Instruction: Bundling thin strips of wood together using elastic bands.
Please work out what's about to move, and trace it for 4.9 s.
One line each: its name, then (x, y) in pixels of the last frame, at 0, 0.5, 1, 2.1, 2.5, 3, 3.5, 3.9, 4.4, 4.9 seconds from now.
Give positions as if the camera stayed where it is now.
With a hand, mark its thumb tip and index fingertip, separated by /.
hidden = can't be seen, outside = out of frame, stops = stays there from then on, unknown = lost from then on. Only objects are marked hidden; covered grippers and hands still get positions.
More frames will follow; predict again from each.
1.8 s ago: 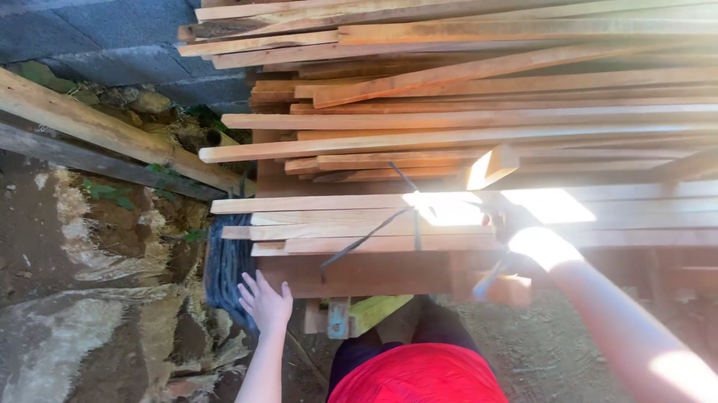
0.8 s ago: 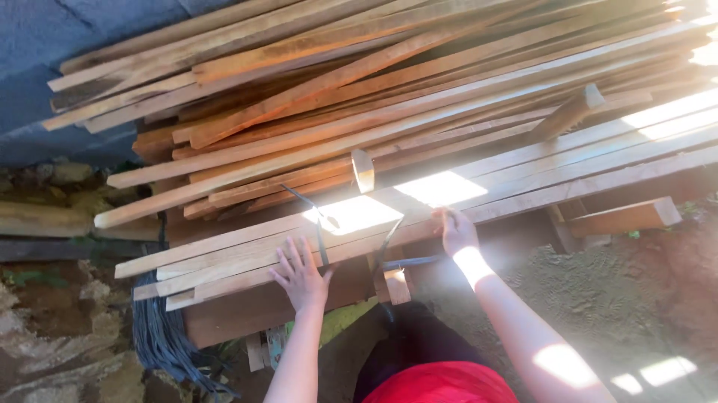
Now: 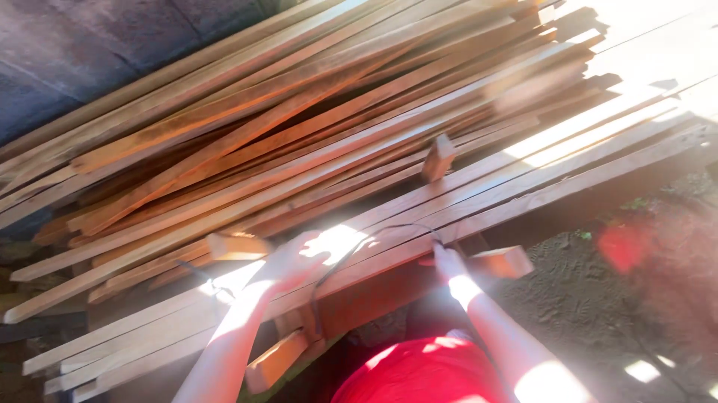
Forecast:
black elastic band: (406, 226) (409, 229) (406, 230) (416, 218) (388, 219) (382, 258) (423, 237) (418, 256) (431, 270) (420, 275)
left hand: (326, 256)/(315, 236) (397, 203)/(386, 201) (398, 237)/(382, 199) (403, 254)/(399, 211) (349, 204)/(365, 212) (369, 235)/(379, 256) (408, 283)/(401, 262) (396, 261)/(387, 212) (406, 249)/(394, 211) (385, 199)/(376, 214)
right hand: (439, 232)/(430, 254) (420, 234)/(417, 263) (412, 230)/(414, 252) (419, 220)/(415, 223) (412, 225)/(411, 251) (403, 247)/(429, 215) (423, 248)/(420, 257) (446, 264)/(442, 269) (431, 257)/(431, 265) (421, 243)/(414, 243)

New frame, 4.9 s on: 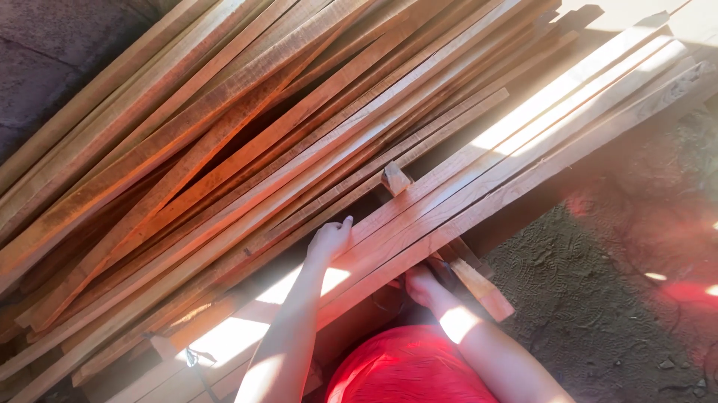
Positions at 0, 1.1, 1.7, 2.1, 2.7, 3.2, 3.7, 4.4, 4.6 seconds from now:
black elastic band: (402, 293) (395, 286) (347, 213) (347, 239) (339, 219) (330, 224) (338, 219) (327, 211) (333, 211)
left hand: (350, 219)/(346, 233) (358, 211)/(358, 203) (335, 202)/(337, 196) (341, 215)/(343, 209) (371, 287)/(344, 243) (365, 291)/(354, 249) (358, 228)/(361, 213) (345, 221)/(344, 218) (338, 219)/(344, 218)
right hand: (398, 257)/(390, 259) (395, 277)/(391, 277) (400, 285)/(386, 277) (361, 236)/(358, 228) (354, 229)/(354, 219) (350, 236)/(349, 229) (353, 235)/(349, 227) (344, 231)/(338, 210) (347, 221)/(345, 217)

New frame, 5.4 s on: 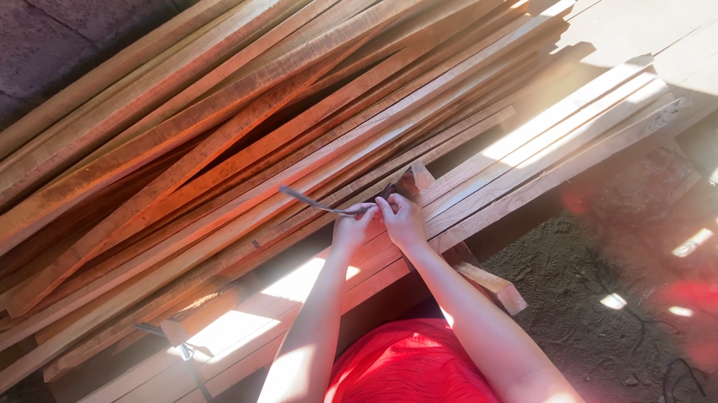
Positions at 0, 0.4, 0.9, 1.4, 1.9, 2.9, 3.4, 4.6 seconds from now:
black elastic band: (365, 209) (369, 205) (371, 204) (369, 215) (376, 213) (378, 217) (377, 215) (390, 232)
bundle of pale wood strips: (361, 257) (361, 257) (361, 257) (361, 257) (361, 257) (361, 257) (368, 261) (375, 274)
left hand: (375, 210)/(377, 205) (376, 209)/(378, 209) (373, 204)/(375, 207) (365, 199)/(371, 209) (376, 205)/(381, 215) (366, 200)/(374, 210) (376, 204)/(377, 216) (377, 206)/(380, 217)
right hand: (380, 201)/(384, 211) (385, 214)/(382, 203) (381, 221)/(383, 202) (392, 250)/(392, 248) (390, 244)/(391, 238) (391, 245)/(391, 242) (389, 229)/(390, 219) (404, 252)/(404, 250)

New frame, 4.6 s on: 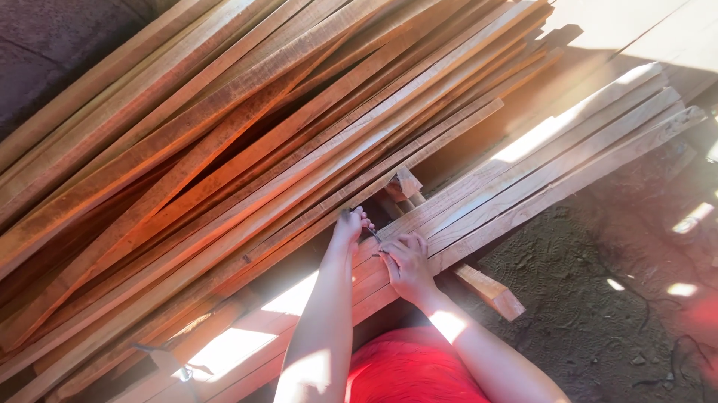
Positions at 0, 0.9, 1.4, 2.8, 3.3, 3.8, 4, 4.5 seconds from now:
left hand: (362, 206)/(366, 217) (369, 209)/(372, 223) (364, 208)/(367, 217) (364, 245)/(374, 217) (367, 229)/(369, 223) (364, 224)/(365, 222) (353, 219)/(354, 218) (367, 233)/(372, 214)
right hand: (384, 255)/(384, 252) (380, 248)/(377, 248) (383, 263)/(380, 258) (373, 228)/(372, 231) (370, 224)/(373, 233) (369, 223)/(370, 235) (372, 223)/(368, 227) (372, 223)/(369, 228)

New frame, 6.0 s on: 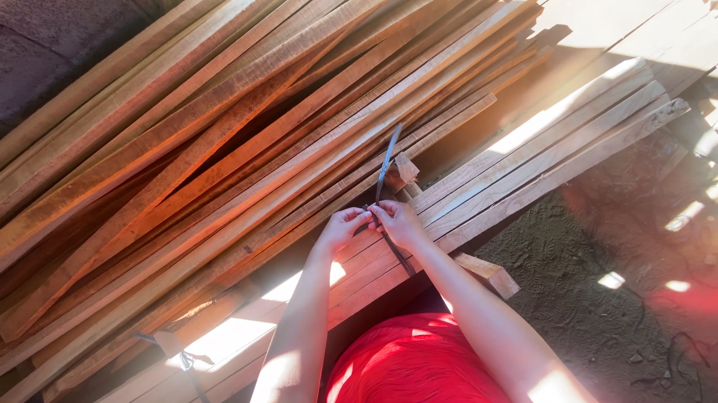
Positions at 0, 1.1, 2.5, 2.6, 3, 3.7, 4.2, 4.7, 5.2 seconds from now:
black elastic band: (376, 213) (372, 207) (359, 210) (360, 206) (360, 209) (360, 216) (362, 209) (367, 221) (365, 223)
left hand: (368, 215)/(373, 217) (360, 205)/(364, 206) (362, 203)/(366, 208) (362, 205)/(366, 212) (365, 210)/(368, 209) (359, 209)/(363, 212) (357, 196)/(363, 207) (368, 207)/(376, 217) (349, 192)/(358, 205)
right hand: (373, 209)/(368, 211) (384, 221)/(382, 221) (371, 208)/(368, 209) (373, 206)/(371, 212) (372, 218)/(371, 202) (365, 228)/(363, 231) (371, 220)/(371, 224) (376, 242)/(377, 235) (378, 237)/(376, 235)

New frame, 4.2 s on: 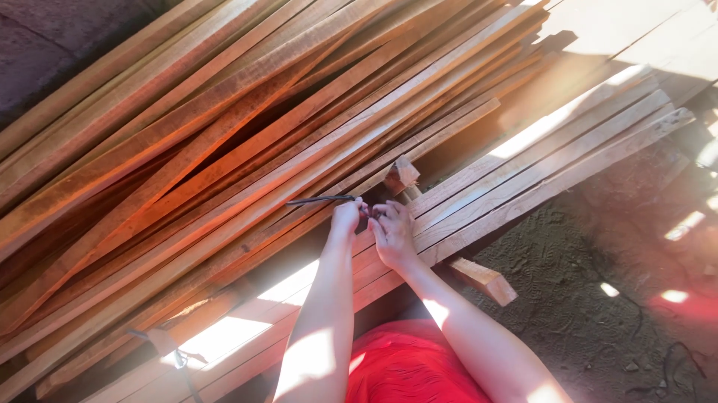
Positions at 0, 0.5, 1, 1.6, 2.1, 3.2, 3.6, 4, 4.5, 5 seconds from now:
black elastic band: (366, 210) (370, 223) (368, 224) (373, 221) (372, 217) (367, 210) (371, 206) (374, 213) (378, 210) (380, 209)
left hand: (362, 197)/(367, 208) (372, 208)/(379, 218) (354, 192)/(362, 206) (368, 204)/(373, 215) (363, 204)/(370, 214) (357, 204)/(364, 208) (367, 206)/(371, 204) (375, 223)/(379, 216) (366, 226)/(371, 222) (372, 217)/(376, 213)
right hand: (375, 223)/(374, 227) (379, 245)/(380, 239) (380, 241)/(379, 238) (378, 243)/(381, 237) (386, 240)/(384, 242) (378, 211)/(385, 205) (373, 219)/(373, 218) stops

